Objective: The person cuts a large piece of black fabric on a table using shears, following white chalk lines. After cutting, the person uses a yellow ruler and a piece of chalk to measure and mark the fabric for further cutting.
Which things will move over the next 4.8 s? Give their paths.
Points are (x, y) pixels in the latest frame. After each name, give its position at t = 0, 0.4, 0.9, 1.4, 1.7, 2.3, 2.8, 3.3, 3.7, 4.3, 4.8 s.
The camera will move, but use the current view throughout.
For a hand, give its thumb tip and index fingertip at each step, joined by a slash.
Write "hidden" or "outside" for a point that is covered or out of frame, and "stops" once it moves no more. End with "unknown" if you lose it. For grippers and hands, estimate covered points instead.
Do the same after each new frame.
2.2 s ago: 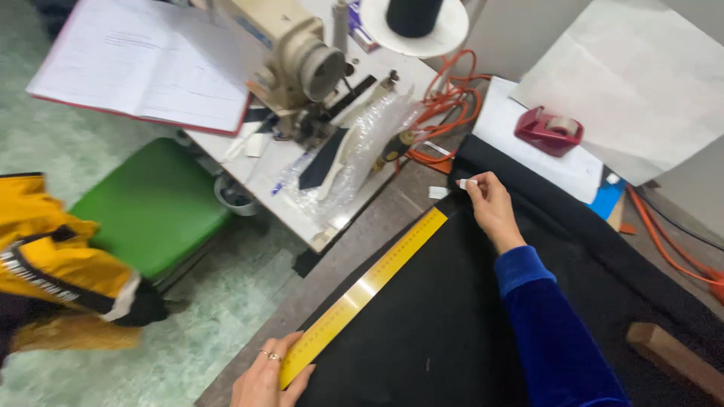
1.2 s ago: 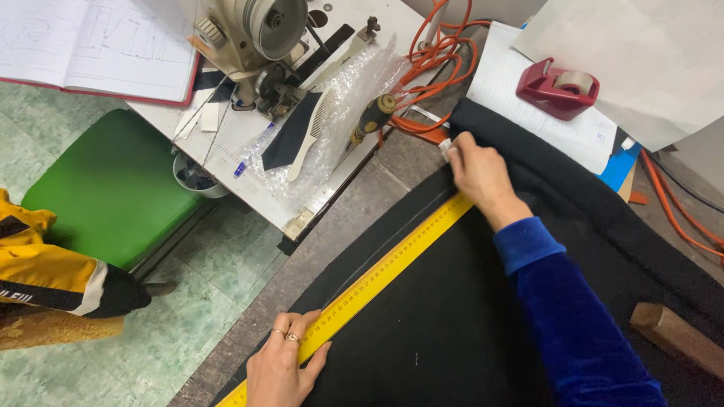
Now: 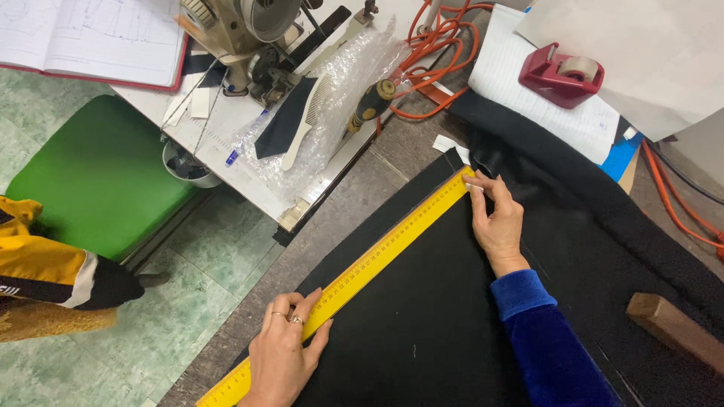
yellow ruler: (337, 292) (338, 284) (333, 286) (338, 284) (332, 291) (336, 290) (338, 290) (341, 288) (340, 289) (330, 309) (306, 349)
white tailor's chalk: (468, 181) (470, 180) (465, 179) (463, 164) (395, 168) (389, 206) (412, 186) (435, 167) (452, 152) (440, 198) (400, 185)
left hand: (327, 323)/(317, 289) (326, 316)/(318, 285) (433, 255)/(440, 230) (447, 234)/(444, 215) (451, 236)/(447, 219) (452, 239)/(448, 221) (456, 232)/(453, 218) (455, 231)/(454, 217) (426, 247)/(439, 222) (324, 325)/(318, 318) (324, 357)/(320, 316)
right hand: (474, 187)/(471, 182) (473, 185)/(470, 180) (466, 184)/(468, 186) (460, 165)/(463, 165) (395, 168)/(393, 165) (395, 207)/(391, 209) (403, 201)/(398, 206) (439, 176)/(437, 179) (459, 152)/(458, 153) (442, 201)/(442, 197) (399, 188)/(407, 190)

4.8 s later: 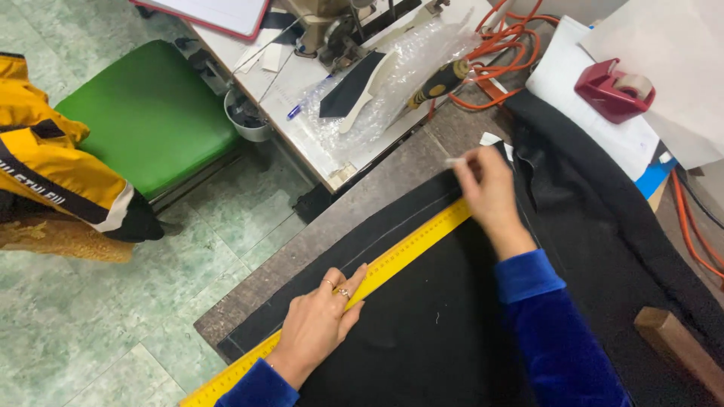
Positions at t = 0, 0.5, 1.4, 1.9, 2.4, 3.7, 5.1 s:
yellow ruler: (345, 294) (331, 287) (322, 293) (323, 296) (325, 291) (279, 335) (249, 365)
white tailor's chalk: (455, 162) (457, 165) (426, 186) hidden hidden hidden (307, 280)
left hand: (361, 305)/(362, 266) (356, 286)/(357, 252) (356, 288)/(357, 254) (357, 290)/(359, 254) (354, 294)/(355, 256) (313, 328)/(312, 289) (282, 364)/(278, 321)
right hand: (454, 164)/(460, 167) (458, 167)/(462, 166) (429, 190)/(424, 191) (403, 211)/(396, 218) (467, 165)/(462, 169) (355, 242)/(353, 249) (316, 277)/(313, 282)

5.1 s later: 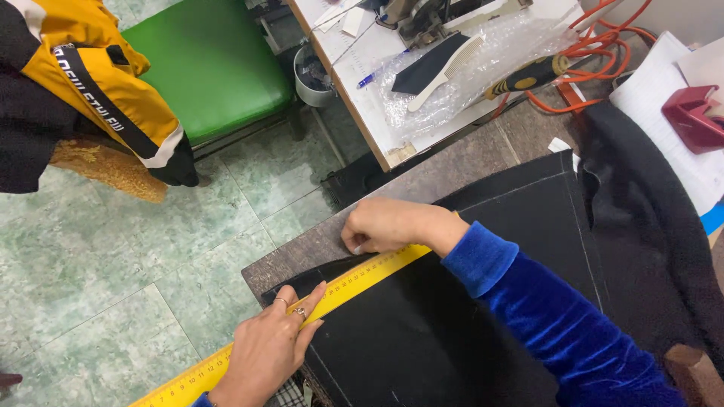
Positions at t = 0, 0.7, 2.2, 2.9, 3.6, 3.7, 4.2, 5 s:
yellow ruler: (288, 319) (281, 327) (274, 337) (274, 336) (277, 342) (287, 338) (589, 314) outside
white tailor's chalk: (358, 249) (339, 256) (329, 254) (276, 302) (390, 285) (396, 348) outside outside
black fabric panel with chalk lines: (481, 345) (481, 345) (481, 345) (481, 345) (481, 345) (481, 345) (460, 330) (481, 394)
left hand: (319, 324)/(321, 283) (314, 330)/(317, 290) (297, 341)/(302, 313) (297, 341)/(303, 315) (294, 355)/(302, 318) (301, 358)/(311, 321) (318, 285)/(296, 261) outside
right hand: (367, 247)/(363, 251) (348, 256)/(343, 258) (336, 257)/(332, 259) (287, 298)/(287, 303) (390, 283)/(388, 285) (391, 344)/(395, 344) outside outside

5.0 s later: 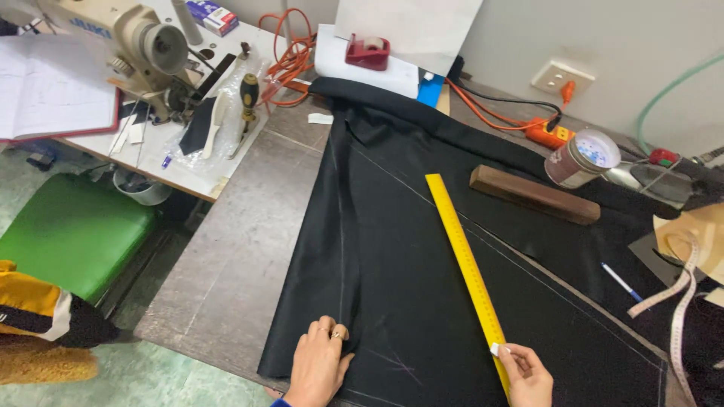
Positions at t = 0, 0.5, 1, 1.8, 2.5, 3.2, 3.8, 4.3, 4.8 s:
yellow ruler: (472, 283) (468, 282) (520, 253) (514, 223) stops
white tailor's chalk: (497, 349) (499, 353) (568, 301) (617, 263) outside (610, 348) (596, 340) (600, 342) (616, 305)
black fabric panel with chalk lines: (424, 311) (419, 303) (390, 293) (380, 270) (423, 264) (474, 294) (460, 297) (452, 299) (452, 299)
left hand: (350, 355)/(343, 340) (334, 364)/(336, 330) (197, 309)/(183, 307) (315, 290)/(315, 275) (420, 329)/(428, 322) (537, 390)/(537, 387) (572, 349)/(578, 326) stops
right hand: (501, 348)/(503, 346) (502, 352)/(502, 350) (564, 298)/(565, 297) (616, 266)/(616, 265) outside (602, 345)/(599, 342) (582, 341)/(582, 339) (587, 347)/(586, 343) (586, 360)/(592, 363)

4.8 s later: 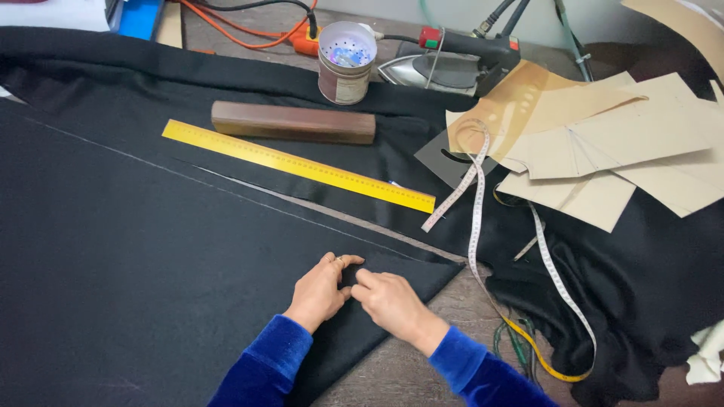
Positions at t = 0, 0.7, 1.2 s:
white tailor's chalk: (382, 227) (397, 164) (397, 162)
left hand: (349, 290)/(359, 262) (353, 291)/(354, 257) (384, 323)/(392, 307)
right hand: (364, 295)/(368, 298) (400, 167)/(401, 165) (464, 278)/(456, 284)

